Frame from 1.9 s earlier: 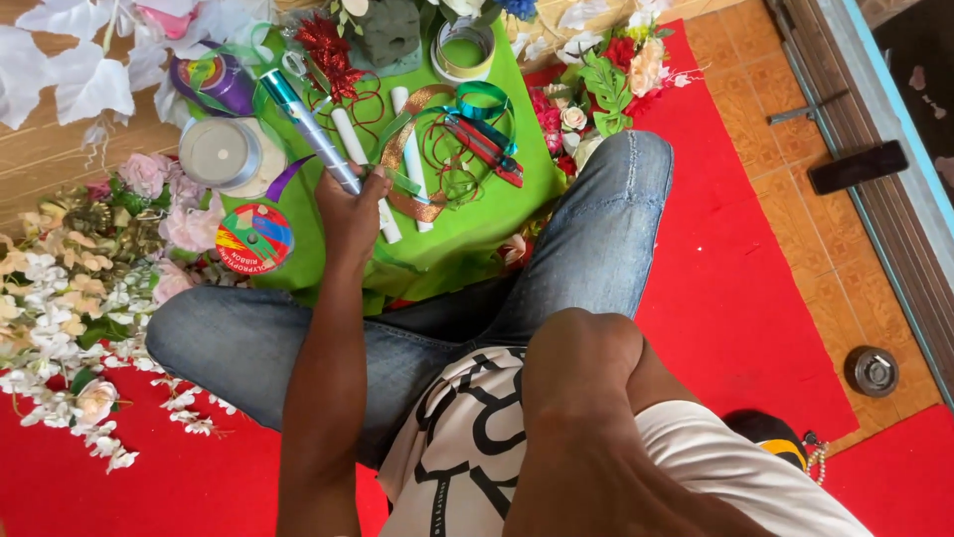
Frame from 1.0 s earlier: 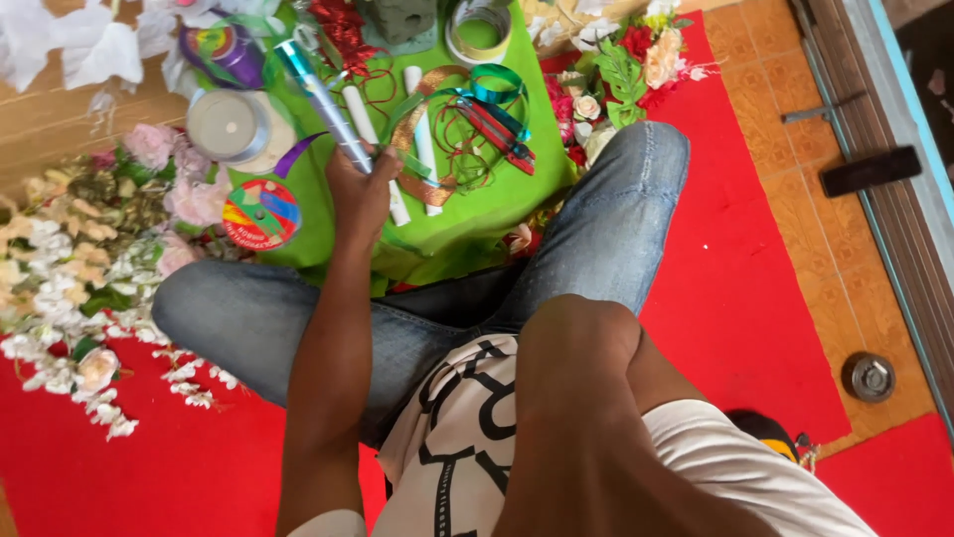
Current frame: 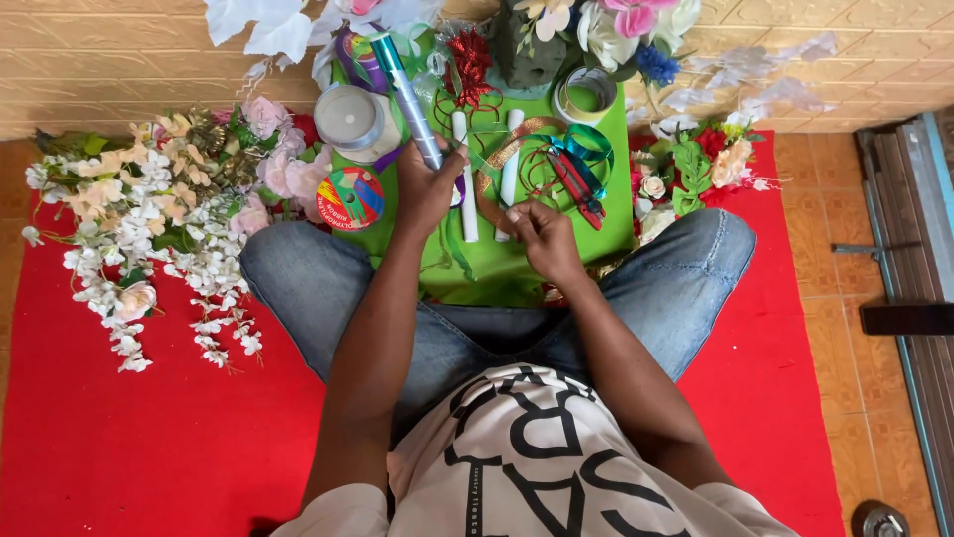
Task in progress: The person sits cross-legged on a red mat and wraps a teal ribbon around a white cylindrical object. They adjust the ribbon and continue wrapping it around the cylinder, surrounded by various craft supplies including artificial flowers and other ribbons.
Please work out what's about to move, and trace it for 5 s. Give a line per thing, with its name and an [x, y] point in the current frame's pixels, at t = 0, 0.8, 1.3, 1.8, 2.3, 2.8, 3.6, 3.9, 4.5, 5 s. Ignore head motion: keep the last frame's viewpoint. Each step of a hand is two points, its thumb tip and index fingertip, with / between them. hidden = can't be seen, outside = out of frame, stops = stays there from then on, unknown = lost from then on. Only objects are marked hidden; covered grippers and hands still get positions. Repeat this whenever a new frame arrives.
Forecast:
white cylindrical candle: [407, 101] [404, 101] [425, 109] [444, 116] [467, 118] [499, 139] [522, 162] [519, 161] stops
shiny teal ribbon strip: [388, 57] [383, 57] [409, 63] [432, 68] [466, 80] [504, 103] [538, 128] [536, 127] [542, 133] [531, 124]
silver satin ribbon strip: [417, 125] [417, 127] [432, 130] [448, 128] [467, 136] [498, 157] [515, 176] [513, 174] [512, 166] [518, 155]
sheer green ribbon strip: [480, 182] [489, 158] [522, 160] [559, 175] [549, 194] [538, 164] [540, 189] stops
left hand: [464, 151]/[448, 148] [466, 153]/[449, 150] [477, 161]/[462, 155] [469, 152]/[471, 147] [483, 164]/[482, 159] [518, 186]/[510, 184] [524, 218]/[514, 206] stops
right hand: [515, 213]/[509, 218] [518, 182]/[515, 183] [578, 156]/[572, 159] [605, 153]/[599, 164] [588, 165]/[589, 174] [524, 204]/[543, 170] [515, 223]/[530, 170] stops

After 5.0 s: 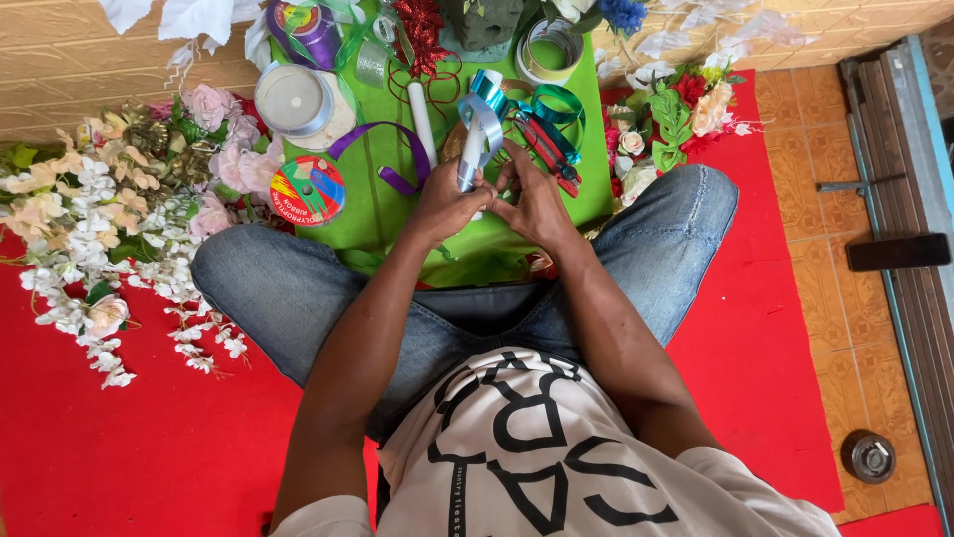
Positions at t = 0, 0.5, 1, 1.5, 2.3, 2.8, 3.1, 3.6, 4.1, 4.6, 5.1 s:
white cylindrical candle: [475, 137] [474, 136] [467, 134] [434, 117] [435, 121] [447, 128] [451, 126] [458, 123] stops
shiny teal ribbon strip: [489, 91] [487, 90] [476, 90] [431, 73] [426, 78] [436, 66] [438, 77] [450, 71] [447, 67] [456, 63] [458, 59]
silver satin ribbon strip: [479, 127] [479, 125] [471, 124] [437, 113] [427, 109] [443, 93] [437, 106] [444, 111] [451, 94] [470, 160] [487, 113]
sheer green ribbon strip: [504, 169] [502, 169] [503, 170] [501, 169] [506, 146] [501, 132] stops
left hand: [487, 197]/[481, 186] [486, 196]/[479, 185] [482, 189]/[475, 178] [471, 165]/[459, 160] [473, 165]/[460, 161] [459, 148]/[470, 149] [457, 149]/[477, 146] [447, 142]/[475, 138] [439, 139]/[476, 144] [443, 137]/[446, 136] [448, 141]/[456, 137]
right hand: [477, 203]/[501, 141] [477, 205]/[498, 143] [476, 207]/[496, 144] [478, 207]/[493, 145] [530, 141]/[527, 134] [501, 165]/[499, 154] [469, 196]/[477, 162] [476, 194]/[477, 163] [476, 199]/[471, 168] [479, 197]/[473, 164] [478, 197]/[482, 152]

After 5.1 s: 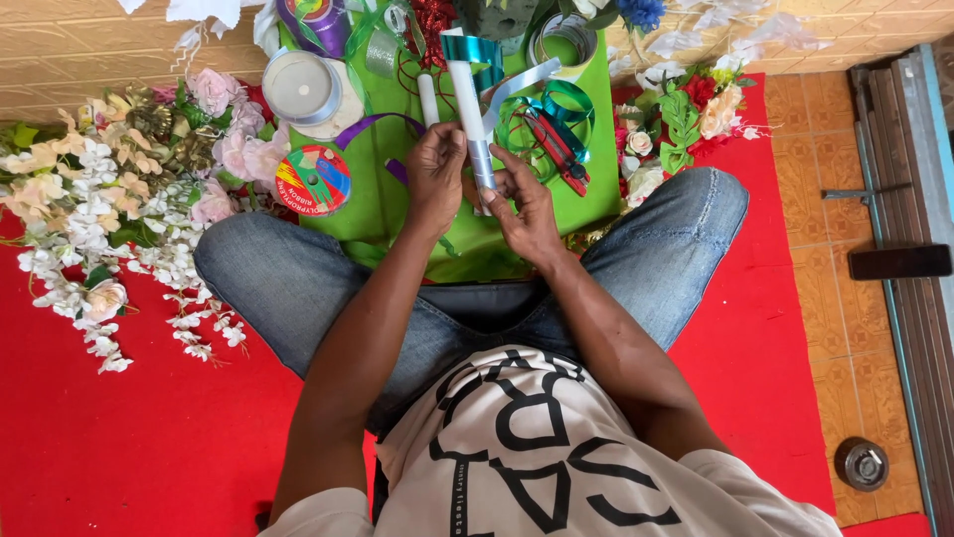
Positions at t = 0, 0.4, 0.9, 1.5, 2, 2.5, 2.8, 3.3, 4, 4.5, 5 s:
white cylindrical candle: [470, 115] [468, 120] [458, 138] [457, 129] [462, 127] [460, 129] [468, 146] [471, 149] [473, 160] [462, 150] [469, 162]
shiny teal ribbon strip: [473, 51] [467, 53] [444, 51] [444, 55] [452, 63] [418, 114] [427, 112] [425, 114] [411, 169] [415, 127] [409, 128]
silver satin ribbon strip: [499, 107] [502, 114] [487, 129] [489, 129] [501, 132] [501, 144] [499, 140] [460, 180] [449, 154] [446, 159] [443, 143]
left hand: [459, 134]/[467, 131] [471, 138]/[476, 132] [464, 137]/[474, 142] [462, 135]/[480, 139] [467, 133]/[487, 145] [461, 132]/[486, 151] [461, 132]/[490, 160] [466, 137]/[485, 146] [464, 143]/[480, 146] [450, 135]/[470, 140] [449, 135]/[462, 131]
right hand: [487, 192]/[493, 147] [492, 191]/[491, 150] [493, 190]/[479, 164] [484, 189]/[481, 169] [482, 187]/[483, 169] [477, 191]/[479, 168] [482, 188]/[473, 181] [481, 188]/[481, 177] [485, 191]/[475, 187] [475, 197]/[477, 178] [485, 192]/[478, 186]

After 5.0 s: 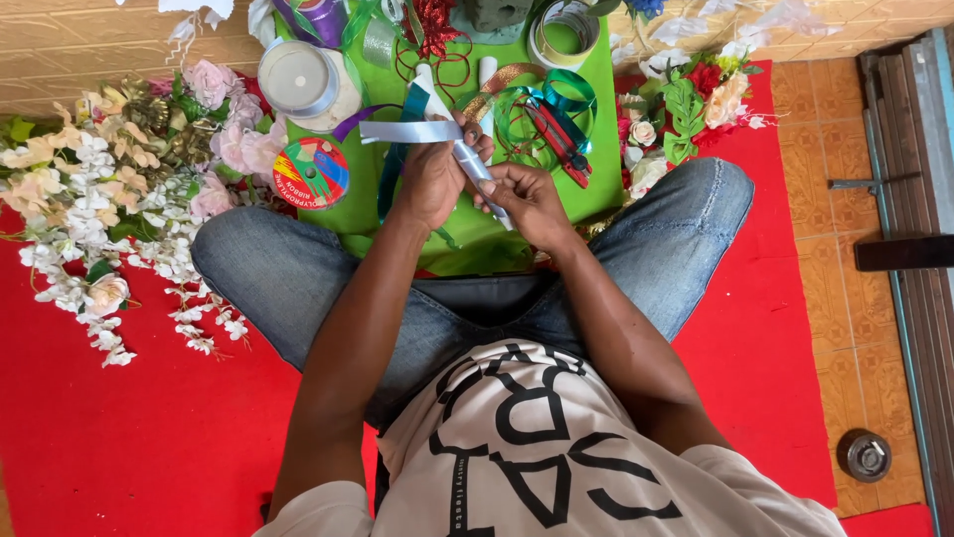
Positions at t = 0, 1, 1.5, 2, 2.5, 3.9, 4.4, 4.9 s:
silver satin ribbon strip: [440, 134] [449, 141] [459, 139] [457, 145] [458, 148] [472, 174] [465, 163] [471, 180]

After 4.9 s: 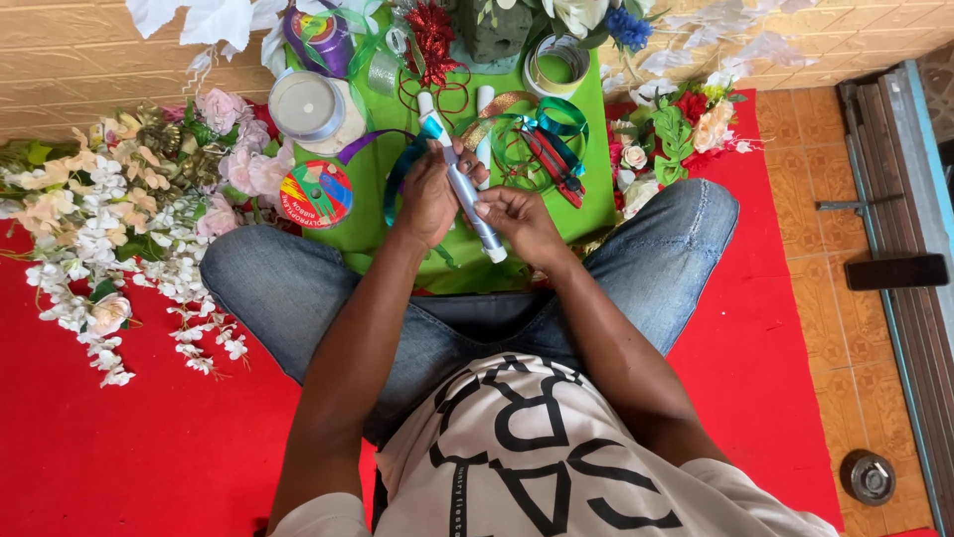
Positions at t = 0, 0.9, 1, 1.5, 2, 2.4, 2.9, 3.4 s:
white cylindrical candle: [464, 188] [476, 207] [478, 209] [466, 226] [462, 232] [474, 204] [456, 180] [450, 176]
shiny teal ribbon strip: [408, 154] [448, 156] [450, 156] [420, 189] [495, 182] [511, 177] [461, 120] [461, 120]
silver satin ribbon strip: [470, 200] [478, 221] [478, 222] [456, 246] [447, 253] [471, 218] [458, 187] [454, 188]
left hand: [431, 144]/[457, 149] [477, 168]/[489, 184] [480, 166]/[491, 189] [499, 188]/[499, 205] [493, 200]/[500, 211] [478, 165]/[490, 163] [446, 140]/[452, 133] [441, 139]/[445, 127]
right hand: [476, 209]/[471, 199] [487, 177]/[481, 170] [487, 178]/[483, 170] [496, 163]/[490, 150] [509, 150]/[506, 149] [523, 152]/[518, 144] [459, 221]/[466, 188] [455, 227]/[462, 191]

